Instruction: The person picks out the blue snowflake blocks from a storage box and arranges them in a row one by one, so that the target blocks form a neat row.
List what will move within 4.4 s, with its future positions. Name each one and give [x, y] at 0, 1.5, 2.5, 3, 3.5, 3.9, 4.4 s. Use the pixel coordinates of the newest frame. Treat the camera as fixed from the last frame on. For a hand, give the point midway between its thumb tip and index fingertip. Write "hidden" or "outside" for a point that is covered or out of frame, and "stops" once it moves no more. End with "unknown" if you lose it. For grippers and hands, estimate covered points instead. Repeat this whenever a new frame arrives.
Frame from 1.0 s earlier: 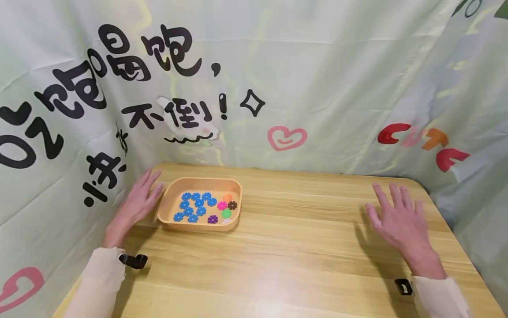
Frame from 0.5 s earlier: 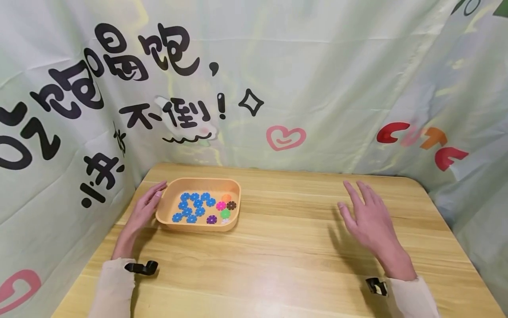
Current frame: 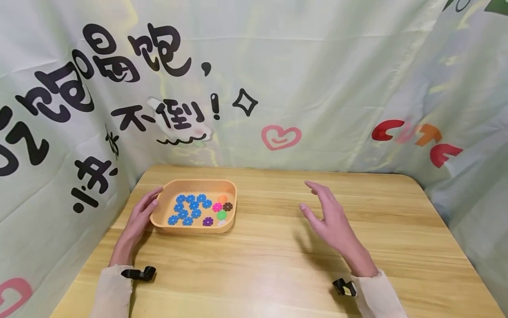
blue snowflake block: [207, 204] [207, 204] [206, 204] [205, 201] [207, 194] [229, 195] [254, 197]
right hand: [308, 194] [208, 194] [209, 208] [207, 199] [208, 194] [230, 194] [256, 196]

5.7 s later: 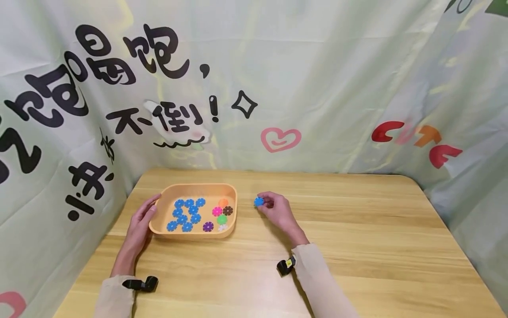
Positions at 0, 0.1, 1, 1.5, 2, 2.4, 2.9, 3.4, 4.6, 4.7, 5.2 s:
right hand: [262, 203] [261, 203] [262, 204] [263, 204] [263, 198] [244, 191] [212, 198] [198, 209] [197, 219] stops

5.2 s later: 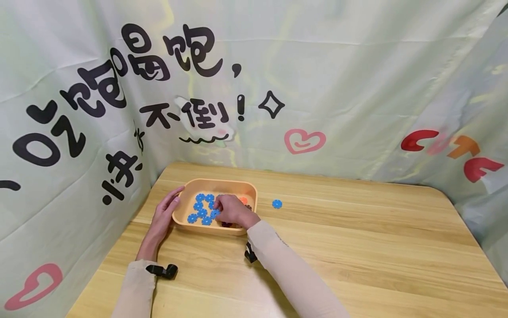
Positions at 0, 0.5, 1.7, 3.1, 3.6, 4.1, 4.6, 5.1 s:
blue snowflake block: [214, 214] [214, 210] [258, 195] [288, 197] [289, 202] stops
right hand: [219, 215] [218, 210] [262, 192] [292, 198] [293, 203] stops

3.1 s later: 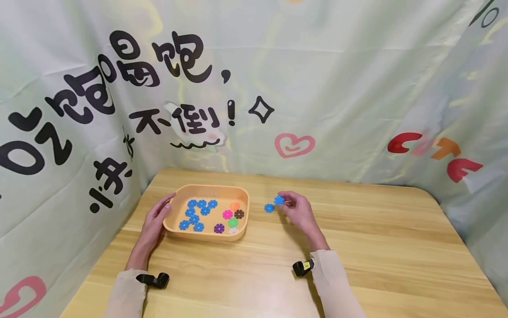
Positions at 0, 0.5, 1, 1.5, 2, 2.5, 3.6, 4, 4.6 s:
right hand: [283, 201] [284, 206] [284, 210] [283, 210] [284, 208] [280, 199] [228, 198] [217, 199] [217, 205]

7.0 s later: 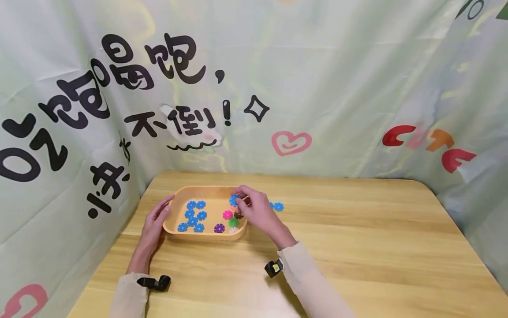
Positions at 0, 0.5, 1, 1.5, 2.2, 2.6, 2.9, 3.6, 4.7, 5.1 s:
blue snowflake block: [234, 201] [262, 193] [278, 192] [287, 198] [289, 207] stops
right hand: [237, 199] [265, 192] [281, 193] [290, 199] [294, 205] [294, 205] [294, 205] [294, 201] [234, 208] [220, 209]

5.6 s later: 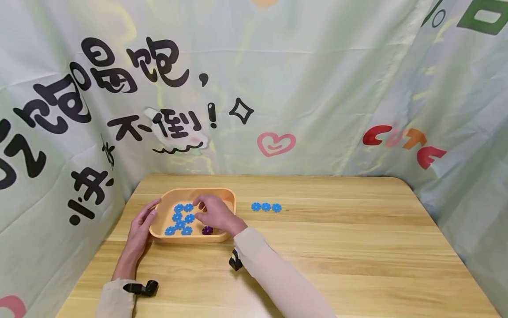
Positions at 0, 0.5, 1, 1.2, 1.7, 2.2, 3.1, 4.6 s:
blue snowflake block: [190, 218] [190, 218] [190, 219] [191, 218] [194, 212] [196, 207] [221, 204] [280, 196]
right hand: [197, 212] [191, 217] [192, 221] [193, 220] [195, 211] [197, 207] [223, 206] [284, 198]

